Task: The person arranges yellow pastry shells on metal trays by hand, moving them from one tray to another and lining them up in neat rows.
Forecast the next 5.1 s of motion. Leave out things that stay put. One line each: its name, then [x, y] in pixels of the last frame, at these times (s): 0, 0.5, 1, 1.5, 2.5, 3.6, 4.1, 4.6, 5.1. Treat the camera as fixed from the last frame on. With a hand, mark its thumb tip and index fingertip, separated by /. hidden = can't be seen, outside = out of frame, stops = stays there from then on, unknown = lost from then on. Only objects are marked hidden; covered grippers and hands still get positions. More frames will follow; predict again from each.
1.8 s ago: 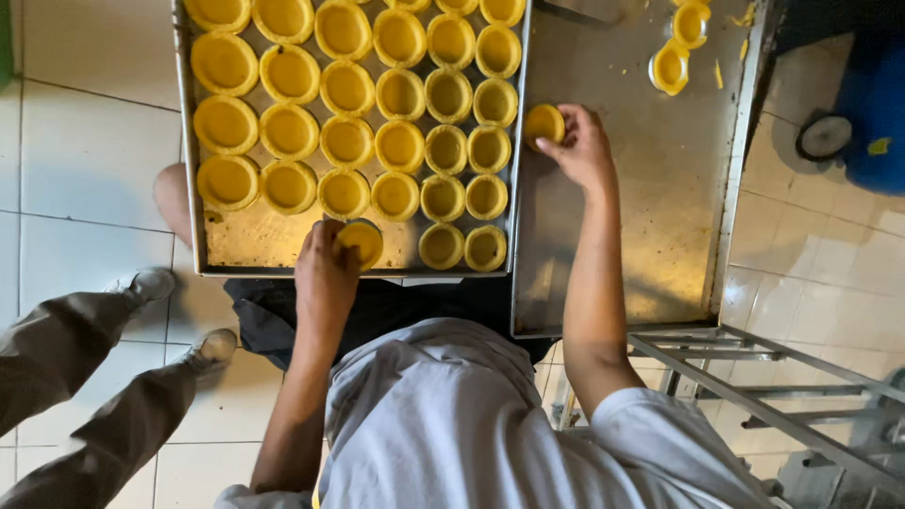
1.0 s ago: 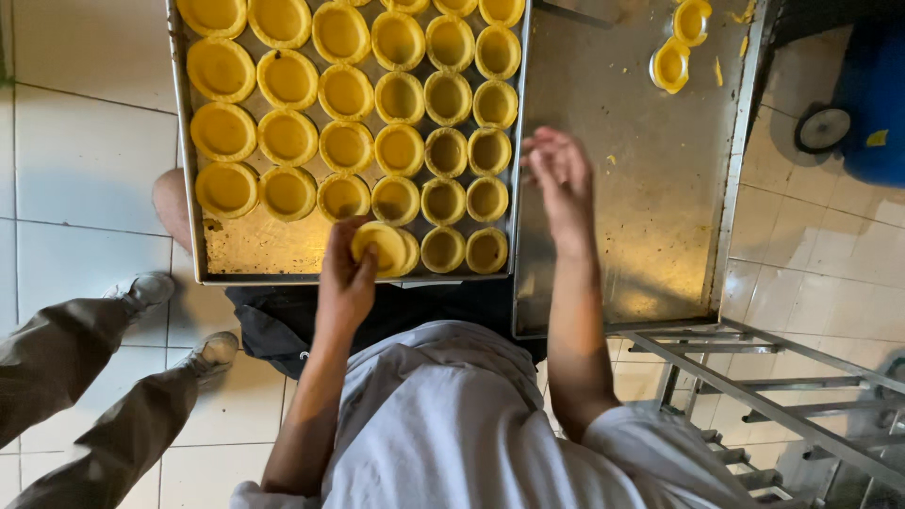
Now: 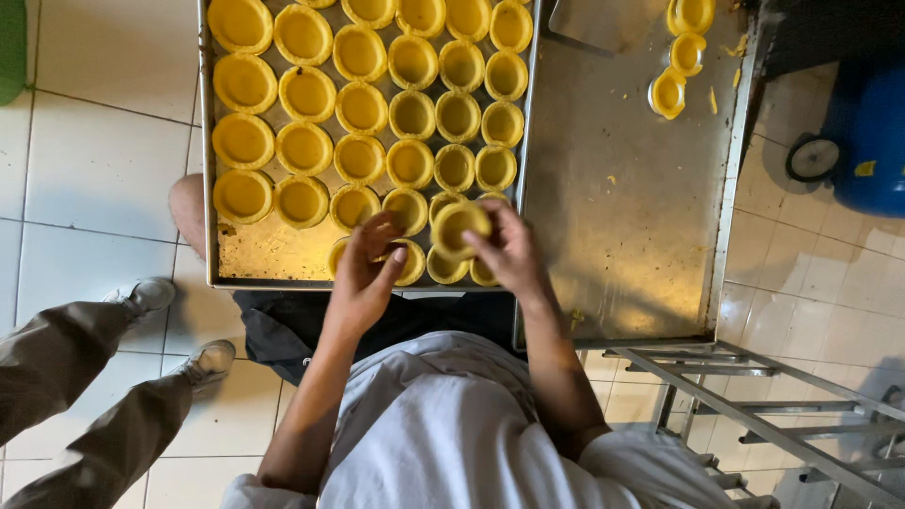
yellow pastry shell: [460, 228] [272, 258] [292, 256] [293, 250] [309, 254] [309, 254] [309, 254] hidden hidden
yellow pastry shell: hidden [550, 155] [520, 210] [215, 262] [288, 245] [343, 246] [343, 246] hidden hidden
yellow pastry shell: hidden hidden hidden [591, 7] [575, 247] [562, 314] [562, 314] [546, 316] [536, 320]
yellow pastry shell: hidden hidden hidden hidden hidden hidden [592, 318] [570, 326] [570, 326]
left hand: [405, 253]/[389, 214] [264, 266]/[245, 242] [309, 256]/[264, 232] [219, 269]/[177, 249] [300, 246]/[261, 216] [427, 255]/[434, 246] [395, 367]/[402, 357] [556, 375]/[580, 330] [561, 372]/[564, 325]
right hand: [461, 234]/[469, 207] [555, 155]/[572, 128] [525, 206]/[536, 193] [285, 311]/[270, 265] [543, 291]/[555, 257] unknown

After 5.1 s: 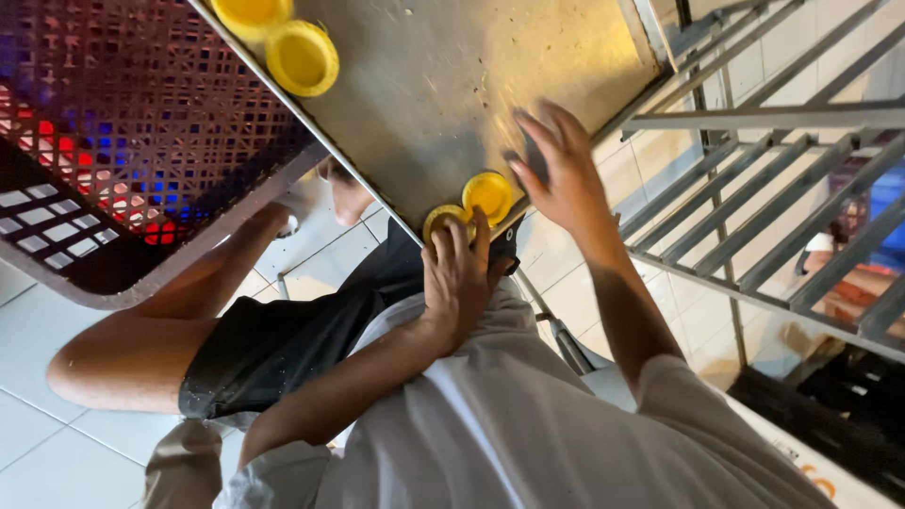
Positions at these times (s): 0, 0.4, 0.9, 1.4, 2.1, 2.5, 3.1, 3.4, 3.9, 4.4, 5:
yellow pastry shell: [301, 58] [312, 79] [396, 149] [514, 109] [514, 109] [550, 157] [538, 162] stops
yellow pastry shell: [252, 9] [252, 9] [452, 25] [557, 33] [545, 90] [569, 119] [565, 137] stops
yellow pastry shell: hidden hidden hidden [310, 58] [310, 58] [308, 58] [528, 58] outside [629, 28] [653, 59] [637, 74]
yellow pastry shell: hidden hidden hidden hidden hidden outside [277, 20] [404, 26] [600, 72] [614, 91] [598, 101]
yellow pastry shell: hidden hidden hidden hidden hidden hidden hidden hidden [336, 3] [323, 22] [392, 165]
left hand: [509, 255]/[476, 210] [507, 256]/[473, 206] [438, 246]/[412, 208] [463, 252]/[449, 214] [440, 220]/[420, 182] [416, 113]/[345, 54] [413, 56]/outside [477, 106]/[442, 39] [404, 115]/[371, 78] [389, 105]/[343, 55] [460, 222]/[411, 175]
right hand: [515, 159]/[517, 114] [327, 115]/[301, 63] [378, 136]/[370, 111] [530, 72]/[555, 38] [505, 149]/[518, 106] [535, 188]/[540, 161] [498, 143]/[510, 84] [460, 26]/outside [605, 89]/[607, 45] [619, 131]/[628, 98] [318, 58]/outside

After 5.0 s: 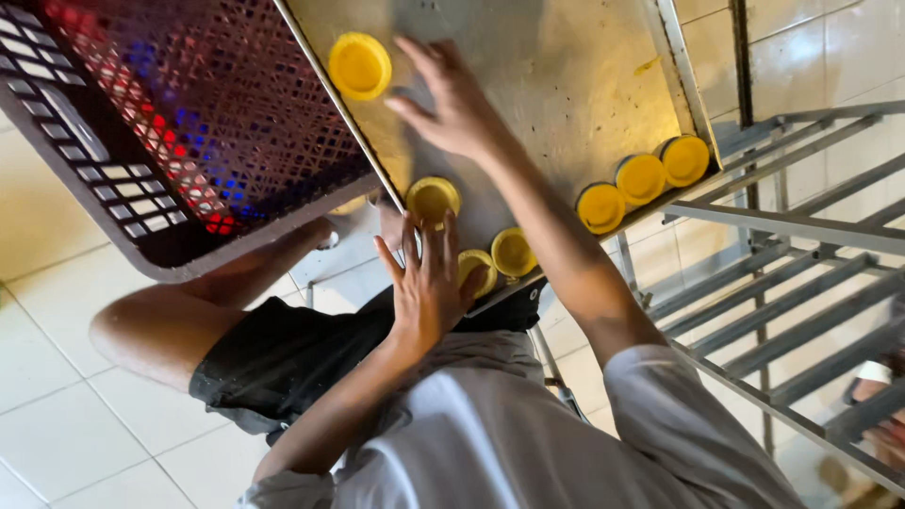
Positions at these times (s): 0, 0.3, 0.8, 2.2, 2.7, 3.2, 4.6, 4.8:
yellow pastry shell: [433, 202] [449, 234] stops
yellow pastry shell: [359, 65] [363, 72] [501, 193] [491, 207] [466, 188] [491, 203] stops
yellow pastry shell: hidden hidden hidden hidden hidden [488, 62] [584, 163] [584, 163]
left hand: [484, 267]/[448, 214] [500, 291]/[465, 240] [497, 274]/[480, 222] [536, 269]/[536, 209] [521, 253]/[520, 200] [537, 275]/[524, 217] [524, 277]/[521, 223] [521, 275]/[518, 222]
right hand: [390, 101]/[399, 42] [373, 75]/[374, 35] [532, 220]/[507, 212] [568, 196]/[548, 173] unknown

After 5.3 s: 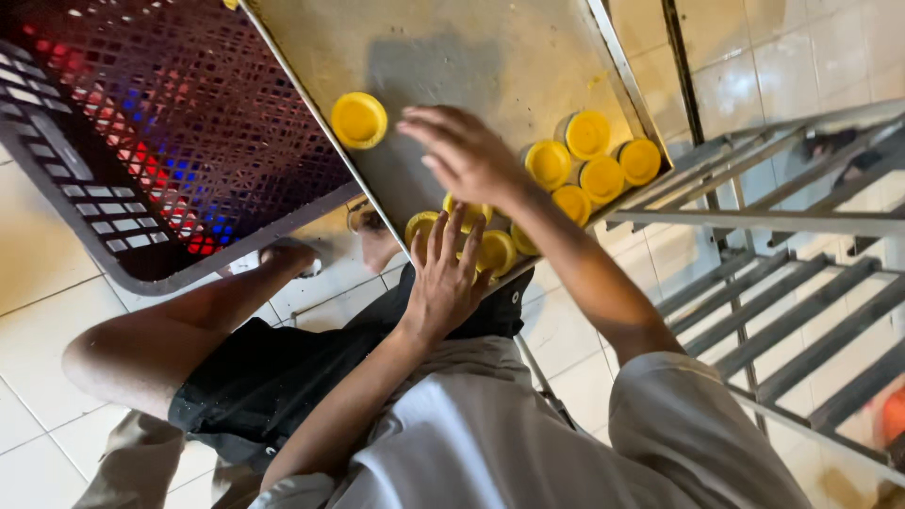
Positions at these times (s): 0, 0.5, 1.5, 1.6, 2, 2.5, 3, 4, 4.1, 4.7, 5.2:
yellow pastry shell: [359, 120] [453, 73] [601, 81] [607, 82] [625, 123] stops
yellow pastry shell: hidden hidden [346, 96] [346, 96] [346, 96] [340, 111] [422, 126] [489, 148] [481, 145] stops
yellow pastry shell: hidden hidden hidden hidden [311, 48] [304, 42] [377, 154] [439, 162] stops
yellow pastry shell: hidden hidden hidden hidden hidden hidden [341, 93] [400, 197] [399, 194] stops
left hand: [489, 271]/[481, 216] [478, 270]/[469, 218] [594, 219]/[606, 163] [593, 202]/[601, 148] [600, 198]/[595, 145] [487, 263]/[467, 211] [400, 240]/[356, 190] [483, 219]/[471, 167] [479, 214]/[468, 163] [437, 219]/[428, 182] [442, 232]/[444, 201]
right hand: [422, 150]/[398, 124] [441, 111]/[421, 61] [632, 113]/[599, 74] [635, 115]/[601, 78] [638, 138]/[616, 117] [346, 85]/[294, 75] [392, 211]/[380, 167] [509, 189]/[474, 158] [518, 175]/[489, 136] [479, 60]/[479, 29] [430, 21]/outside

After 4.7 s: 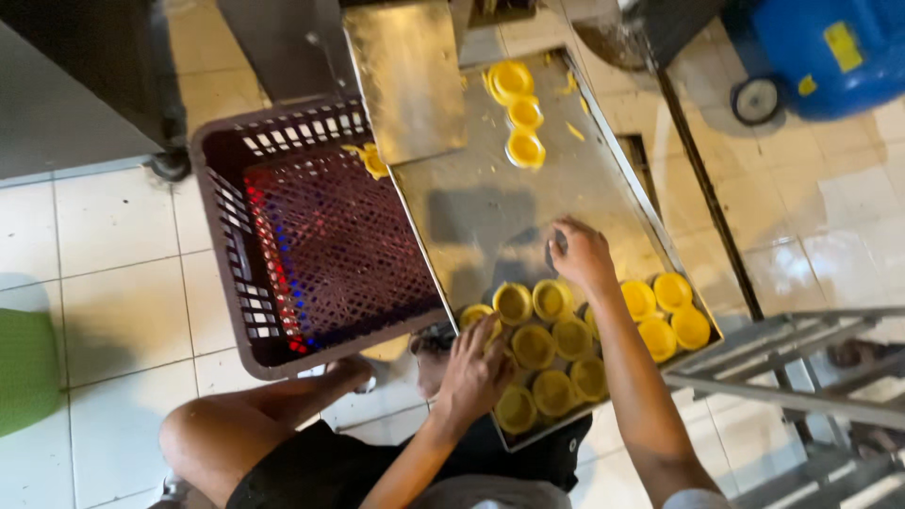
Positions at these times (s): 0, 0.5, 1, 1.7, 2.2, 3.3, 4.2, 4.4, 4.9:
left hand: [510, 360]/[507, 329] [514, 373]/[519, 346] [511, 377]/[517, 345] [515, 371]/[517, 347] [516, 370]/[520, 342] [543, 373]/[528, 333] [539, 383]/[542, 359] [539, 379]/[535, 361] [535, 379]/[532, 361]
right hand: [553, 243]/[554, 222] [521, 216]/[537, 192] [441, 277]/[425, 248] [626, 286]/[604, 262] [599, 311]/[580, 295] [558, 334]/[536, 306] [570, 283]/[565, 251] [539, 277]/[538, 249] [500, 165]/[545, 125]

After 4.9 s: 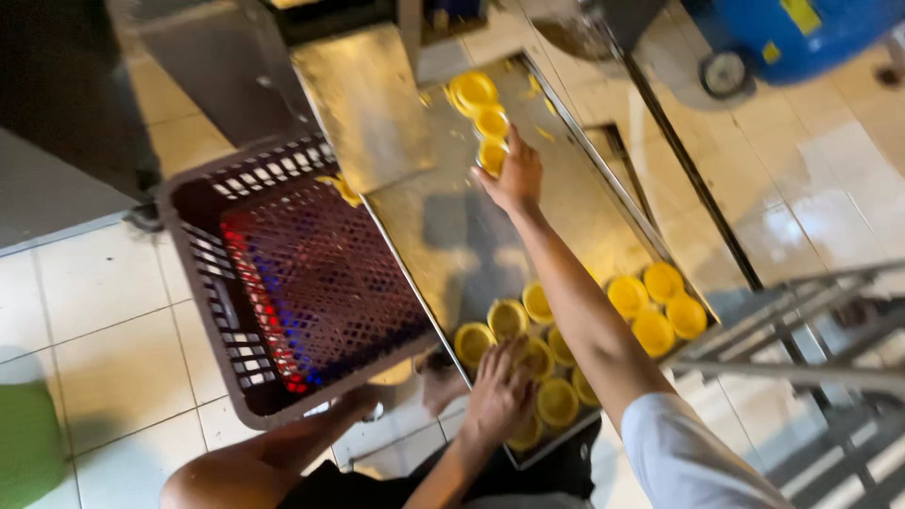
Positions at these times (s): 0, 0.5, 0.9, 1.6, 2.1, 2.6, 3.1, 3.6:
bunch of misshapen pastry shells: [489, 123] [482, 98] [482, 131] [471, 95] [472, 127] [496, 185] [730, 179] [690, 227]
left hand: [536, 381]/[530, 363] [531, 379]/[533, 366] [488, 364]/[489, 346] [433, 332]/[438, 323] [445, 348]/[445, 324] [449, 358]/[444, 334] [444, 330]/[438, 313] [518, 339]/[490, 297]
right hand: [473, 169]/[512, 123] [487, 120]/[494, 73] [478, 162]/[490, 122] [464, 110]/[474, 76] [474, 147]/[475, 113] [506, 203]/[492, 165] [718, 192]/[735, 163] [678, 247]/[687, 207]

